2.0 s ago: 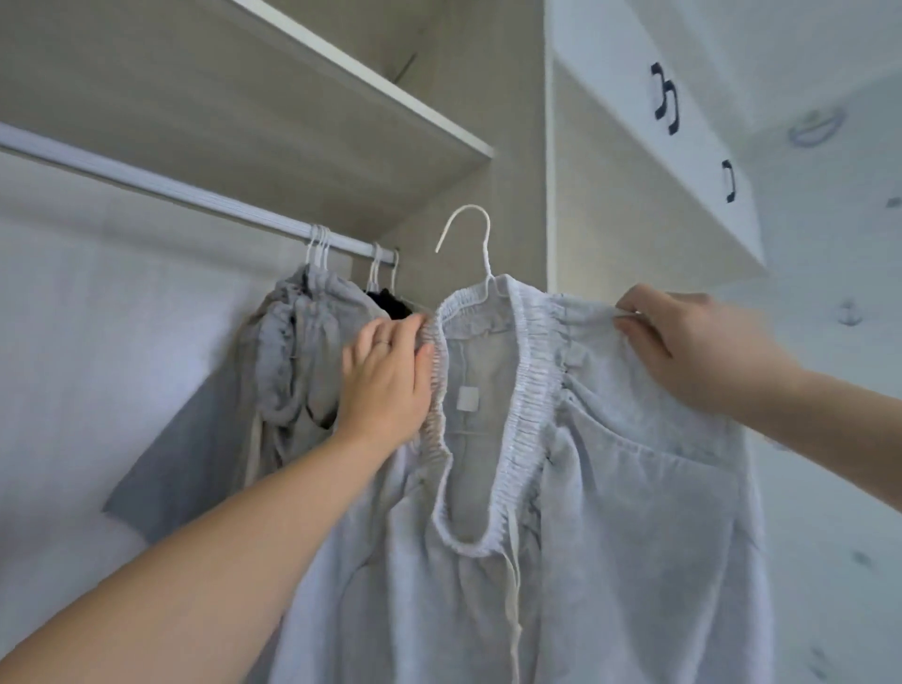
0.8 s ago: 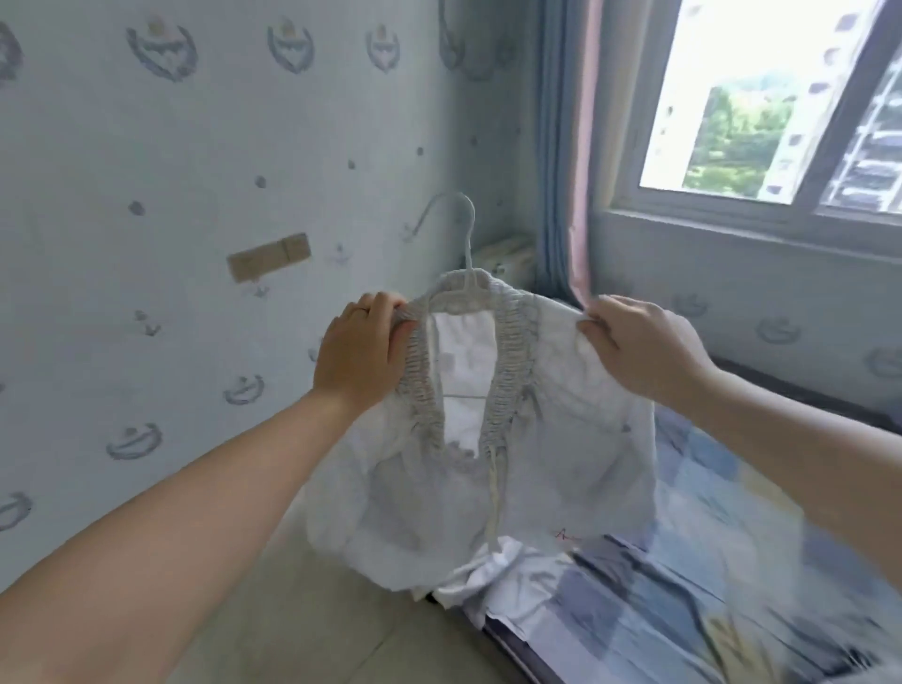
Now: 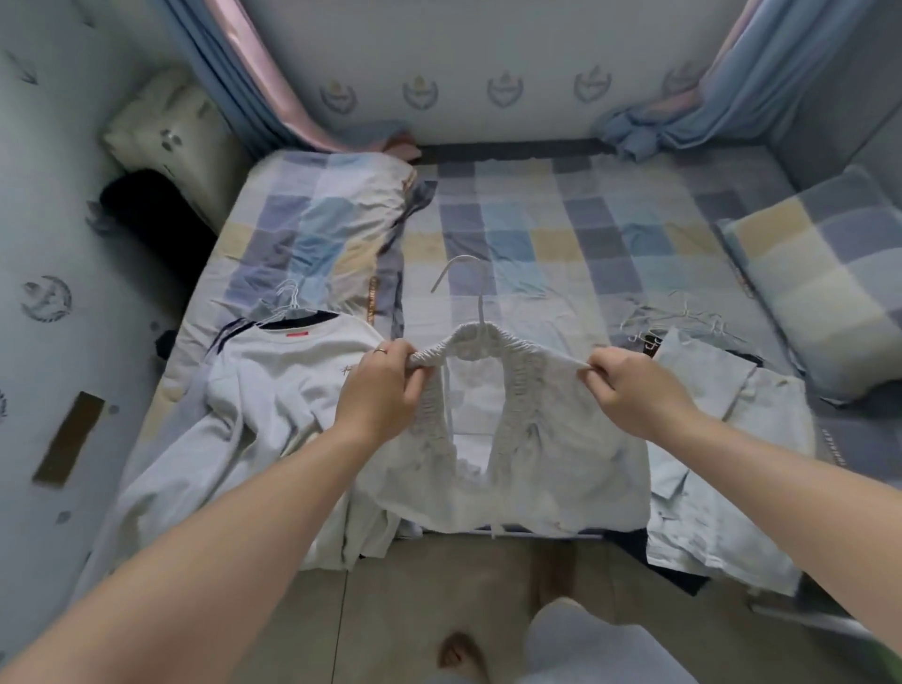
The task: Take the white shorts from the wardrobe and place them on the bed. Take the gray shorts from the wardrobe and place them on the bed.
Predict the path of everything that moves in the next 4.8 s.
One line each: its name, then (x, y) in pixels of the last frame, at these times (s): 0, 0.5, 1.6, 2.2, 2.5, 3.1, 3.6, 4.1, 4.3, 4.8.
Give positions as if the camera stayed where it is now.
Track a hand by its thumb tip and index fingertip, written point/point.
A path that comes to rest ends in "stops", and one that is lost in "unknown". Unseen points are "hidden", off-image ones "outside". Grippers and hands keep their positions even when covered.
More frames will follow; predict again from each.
white drawstring shorts on hanger: (505, 451) (507, 432) (505, 419) (503, 437) stops
left hand: (422, 365)/(412, 366) (466, 369)/(456, 367) (475, 375)/(459, 359) (439, 370)/(410, 341) (411, 392)/(365, 370) (393, 653)/outside unknown
right hand: (582, 367)/(595, 383) (569, 370)/(575, 381) (534, 377)/(538, 358) (492, 350)/(491, 312) (465, 363)/(446, 323) (429, 575)/(362, 553) unknown

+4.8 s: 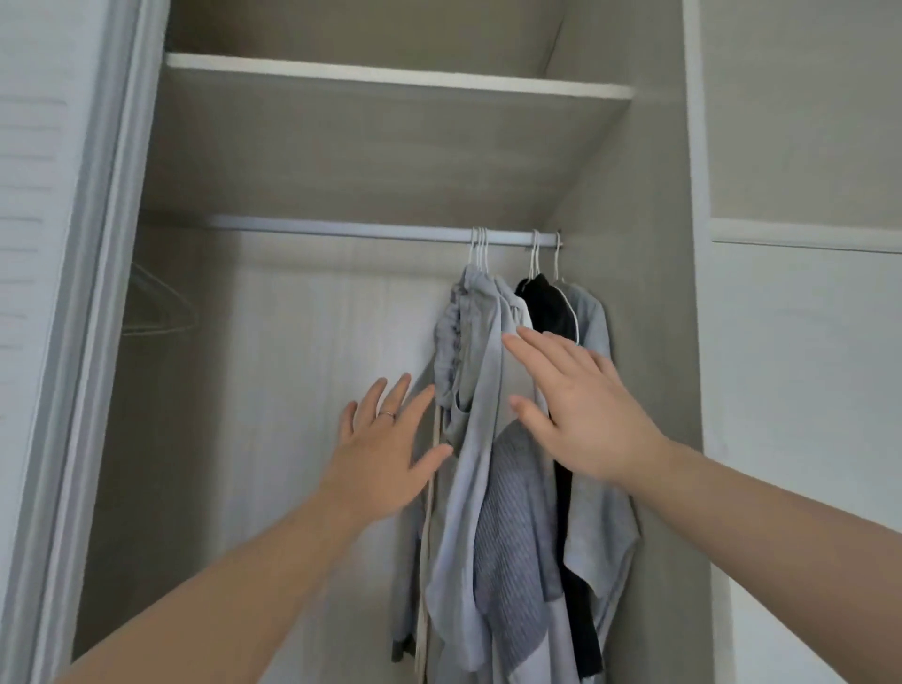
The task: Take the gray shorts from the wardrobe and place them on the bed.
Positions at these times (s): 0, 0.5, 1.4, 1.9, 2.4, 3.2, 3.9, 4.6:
gray drawstring shorts on hanger: (462, 437) (462, 437) (479, 409) (476, 398) (549, 442) hidden hidden hidden
left hand: (443, 442)/(427, 382) (454, 363)/(423, 336) (467, 364)/(453, 348) (447, 328)/(444, 323) (487, 284)/(482, 266) unknown
right hand: (513, 396)/(508, 333) (500, 281)/(502, 256) (495, 279)/(491, 281) (496, 254)/(497, 253) (598, 259)/(606, 247) unknown

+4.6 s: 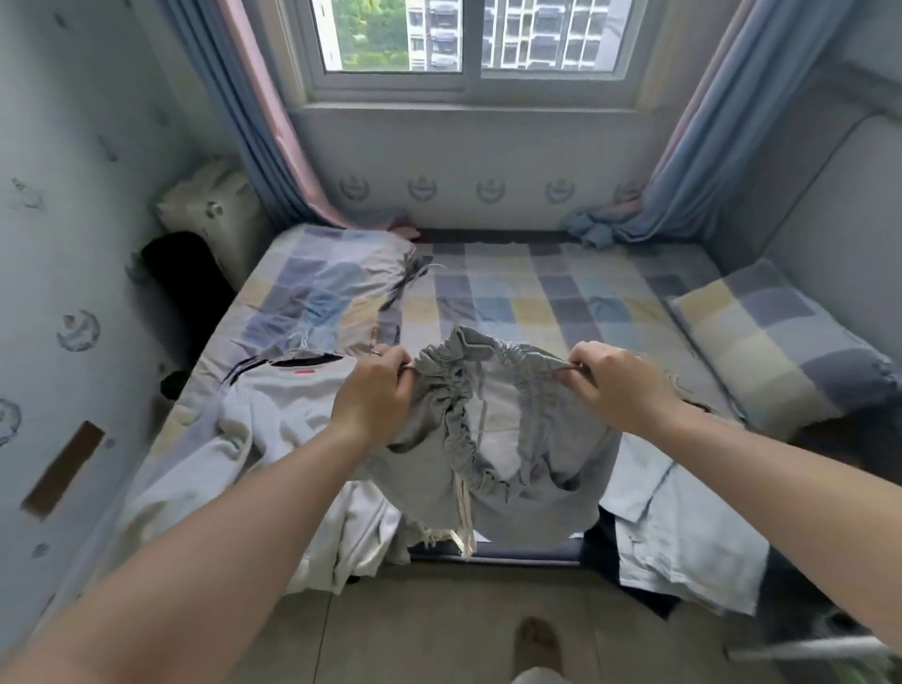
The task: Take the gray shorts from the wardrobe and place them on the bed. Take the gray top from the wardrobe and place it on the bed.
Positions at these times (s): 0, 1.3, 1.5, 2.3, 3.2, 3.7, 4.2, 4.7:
gray drawstring shorts on hanger: (482, 451) (493, 474) (491, 477) (493, 482) (493, 482) (493, 482) hidden hidden
left hand: (408, 366)/(407, 375) (458, 404)/(457, 408) (461, 403)/(455, 405) (471, 396)/(458, 380) (459, 417)/(417, 400) (403, 612)/(328, 640) unknown
right hand: (561, 368)/(574, 373) (531, 407)/(532, 412) (524, 411)/(528, 409) (522, 392)/(523, 378) (487, 394)/(459, 372) (415, 525)/(362, 519) unknown

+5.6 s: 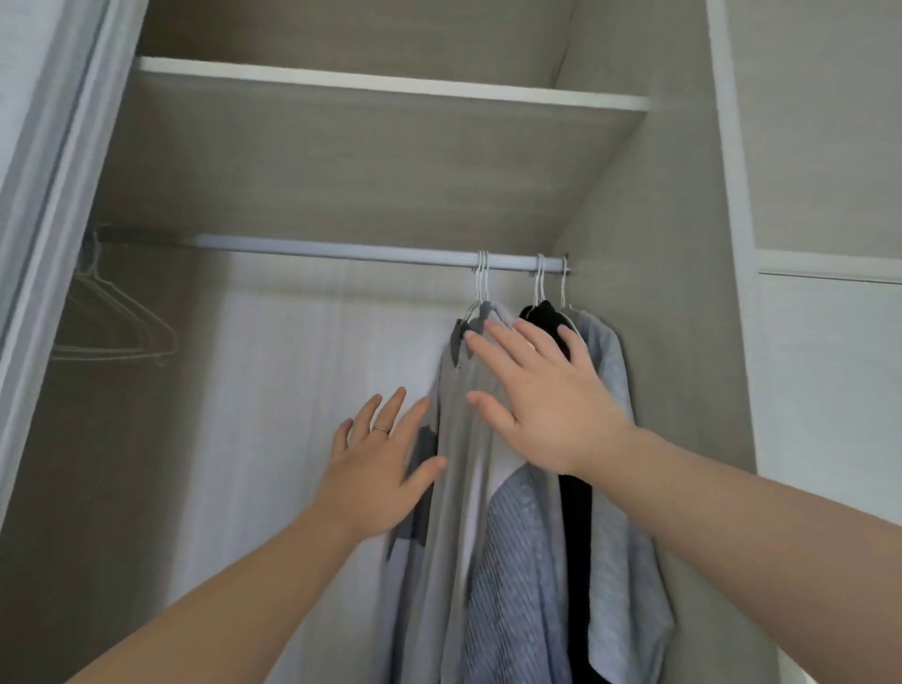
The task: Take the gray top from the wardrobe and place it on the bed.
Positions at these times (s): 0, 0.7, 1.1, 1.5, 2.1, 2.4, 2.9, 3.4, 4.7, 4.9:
gray top with dark collar: (472, 536) (502, 464) (504, 467) (499, 462) (497, 464) (488, 466) (489, 453) (653, 563) hidden hidden
left hand: (438, 453)/(420, 393) (478, 392)/(463, 369) (486, 401)/(469, 375) (471, 400)/(454, 375) (472, 399)/(457, 372) (471, 398)/(455, 372) (449, 383)/(427, 350) (518, 337)/(489, 301) unknown
right hand: (471, 390)/(472, 334) (502, 321)/(495, 316) (508, 317)/(511, 306) (502, 311)/(505, 302) (495, 306)/(503, 313) (478, 314)/(478, 312) (480, 281)/(494, 286) (690, 268)/(728, 265) unknown

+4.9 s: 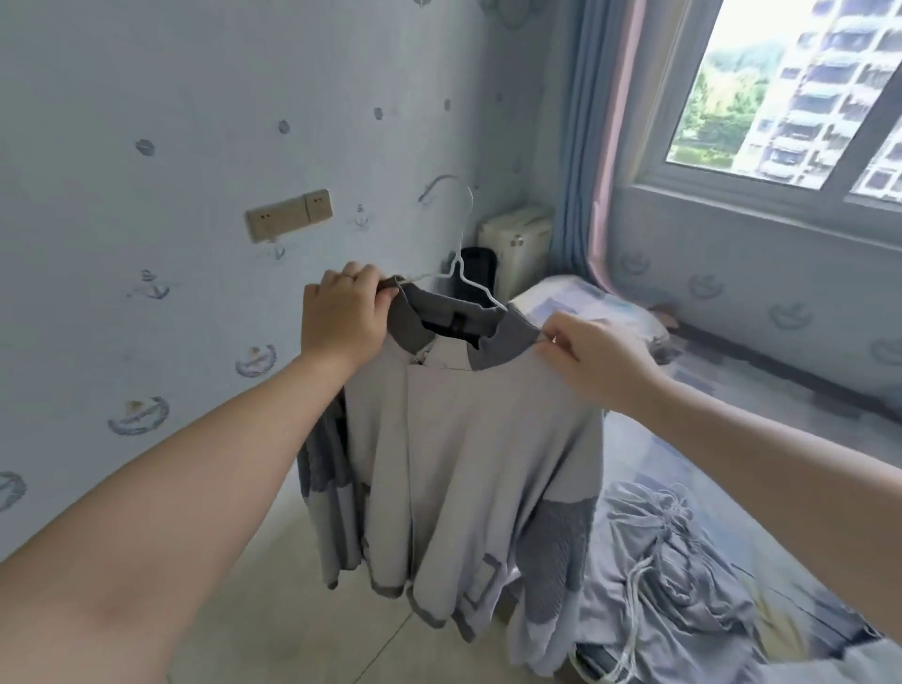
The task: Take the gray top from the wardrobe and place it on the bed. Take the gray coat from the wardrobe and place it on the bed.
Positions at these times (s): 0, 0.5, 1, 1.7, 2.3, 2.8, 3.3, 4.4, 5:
gray top with dark collar: (451, 465) (474, 419) (503, 401) (488, 441) (495, 455) (495, 455) (495, 455) (495, 455) hidden
left hand: (386, 285)/(373, 286) (449, 312)/(443, 314) (492, 312)/(489, 314) (498, 358)/(496, 360) (501, 387)/(497, 376) (514, 374)/(505, 358) (472, 378)/(452, 358) outside/(86, 661) unknown
right hand: (543, 340)/(552, 346) (565, 362)/(571, 365) (579, 349)/(580, 347) (558, 387)/(556, 389) (539, 401)/(550, 399) (557, 377)/(563, 364) (508, 384)/(502, 360) (247, 647)/(222, 574) unknown

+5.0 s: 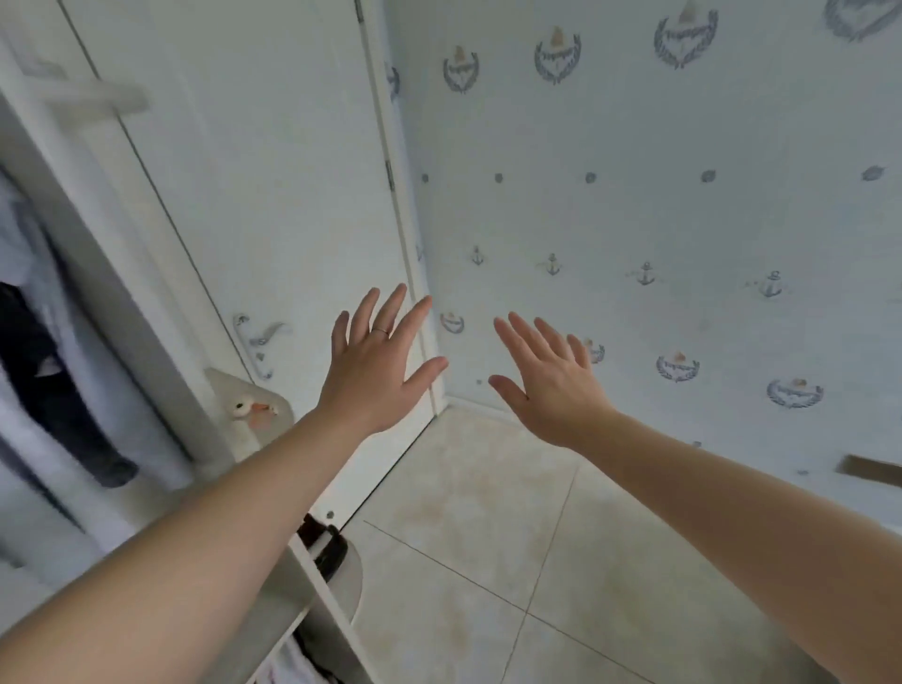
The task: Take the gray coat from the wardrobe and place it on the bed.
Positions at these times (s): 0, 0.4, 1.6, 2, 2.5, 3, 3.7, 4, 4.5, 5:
gray-beige zip-up coat: hidden outside outside outside outside outside (313, 259) (733, 476) outside outside
left hand: (440, 354)/(422, 299) (7, 114)/outside outside outside outside outside outside (645, 91)/(648, 101) outside outside
right hand: (494, 371)/(501, 315) (134, 153)/(132, 50) outside outside outside outside outside outside outside outside

